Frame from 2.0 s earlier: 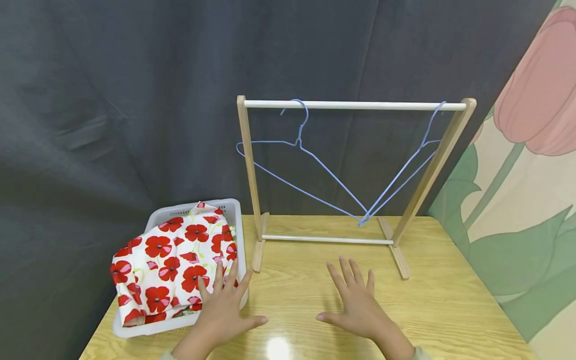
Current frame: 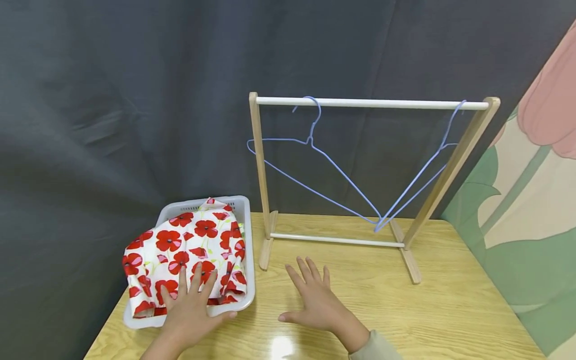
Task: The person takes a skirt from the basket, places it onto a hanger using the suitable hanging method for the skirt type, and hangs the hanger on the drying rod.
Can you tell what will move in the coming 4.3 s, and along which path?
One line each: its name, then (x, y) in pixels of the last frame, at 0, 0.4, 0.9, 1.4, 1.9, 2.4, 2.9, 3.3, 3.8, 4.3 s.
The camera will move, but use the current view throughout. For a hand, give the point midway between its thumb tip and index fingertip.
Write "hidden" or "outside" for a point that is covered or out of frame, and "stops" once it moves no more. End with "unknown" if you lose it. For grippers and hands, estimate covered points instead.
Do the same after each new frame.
left hand: (232, 291) (223, 291) (213, 292) (200, 289) (191, 286) (186, 284) (180, 280) (172, 277) (155, 279) (146, 282)
right hand: (289, 291) (280, 292) (271, 290) (261, 290) (250, 283) (244, 279) (235, 282) (231, 284) stops

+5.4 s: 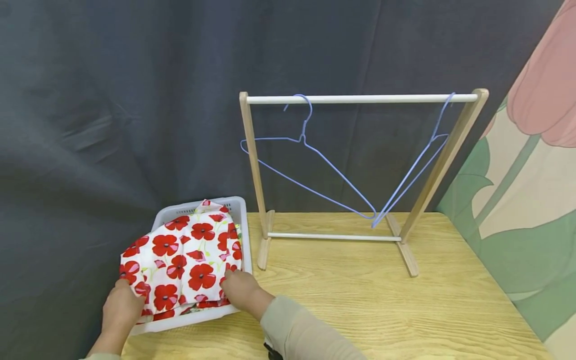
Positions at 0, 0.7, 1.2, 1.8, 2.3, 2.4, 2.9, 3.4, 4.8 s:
white skirt with red flowers: (184, 261) (183, 261) (185, 260) (189, 260) (193, 258) (193, 259) (197, 258) (202, 259) (224, 259)
left hand: (138, 294) (141, 295) (142, 287) (150, 282) (155, 278) (156, 278) (162, 273) (164, 272) (190, 272)
right hand: (236, 291) (235, 281) (243, 272) (253, 260) (260, 255) (260, 255) (267, 248) (276, 246) (303, 243)

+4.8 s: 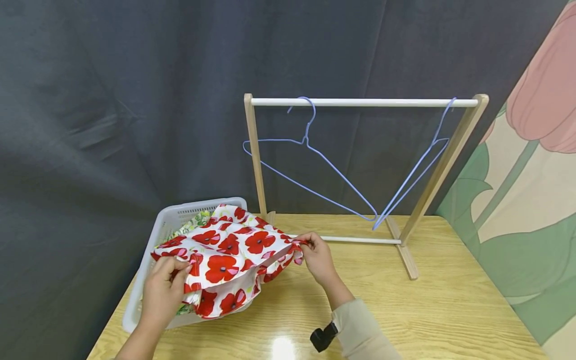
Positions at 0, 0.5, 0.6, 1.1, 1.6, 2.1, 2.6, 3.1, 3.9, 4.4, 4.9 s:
white skirt with red flowers: (228, 257) (234, 257) (235, 257) (244, 255) (255, 255) (262, 259) (258, 265) (256, 267) stops
left hand: (194, 269) (204, 266) (203, 266) (210, 260) (220, 257) (237, 263) (249, 278) (254, 284) (247, 285) (237, 282) (213, 275)
right hand: (305, 242) (313, 242) (314, 242) (321, 237) (330, 234) (338, 239) (335, 258) (328, 265) (326, 281) (326, 282) (323, 276)

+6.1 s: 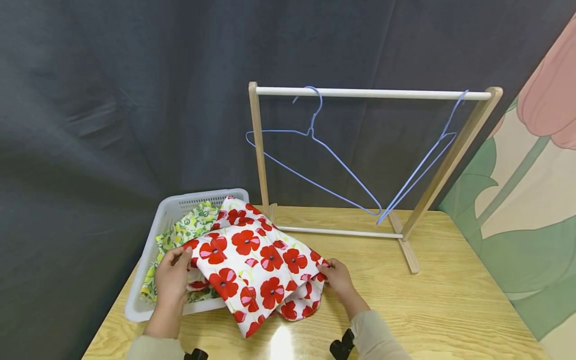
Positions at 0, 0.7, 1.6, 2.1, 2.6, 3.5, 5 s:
white skirt with red flowers: (256, 263) (269, 262) (287, 261) (309, 263) (324, 272) (324, 287) (325, 291)
left hand: (195, 248) (214, 244) (242, 241) (264, 249) (287, 266) (302, 309) (296, 281)
right hand: (325, 268) (340, 255) (359, 240) (379, 234) (395, 236) (392, 267) (396, 265)

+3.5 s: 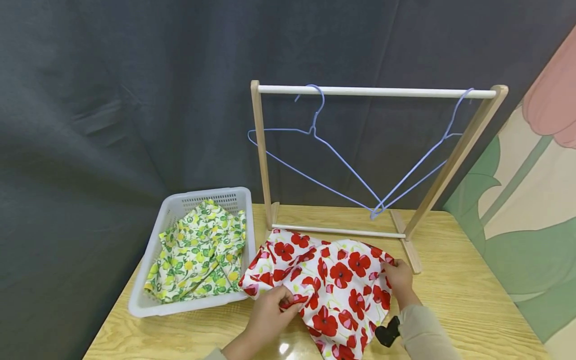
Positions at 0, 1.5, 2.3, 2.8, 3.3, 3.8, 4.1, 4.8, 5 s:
left hand: (304, 306) (298, 279) (276, 255) (282, 253) unknown
right hand: (393, 266) (398, 264) (386, 263) (395, 250) (387, 245) (390, 235) (386, 233) (390, 224) (389, 218)

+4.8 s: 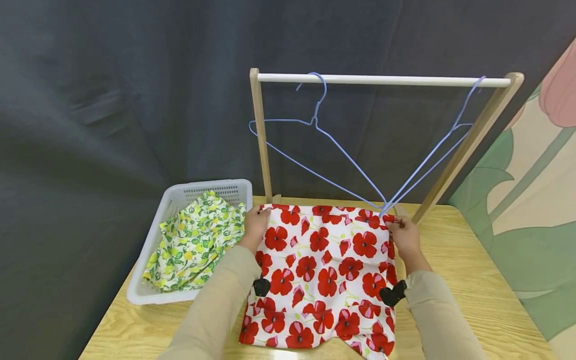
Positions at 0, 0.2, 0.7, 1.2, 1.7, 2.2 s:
left hand: (276, 210) (266, 210) (273, 214) (282, 222) (296, 258) (281, 296)
right hand: (393, 221) (393, 214) (381, 219) (380, 238) (382, 261) (389, 281)

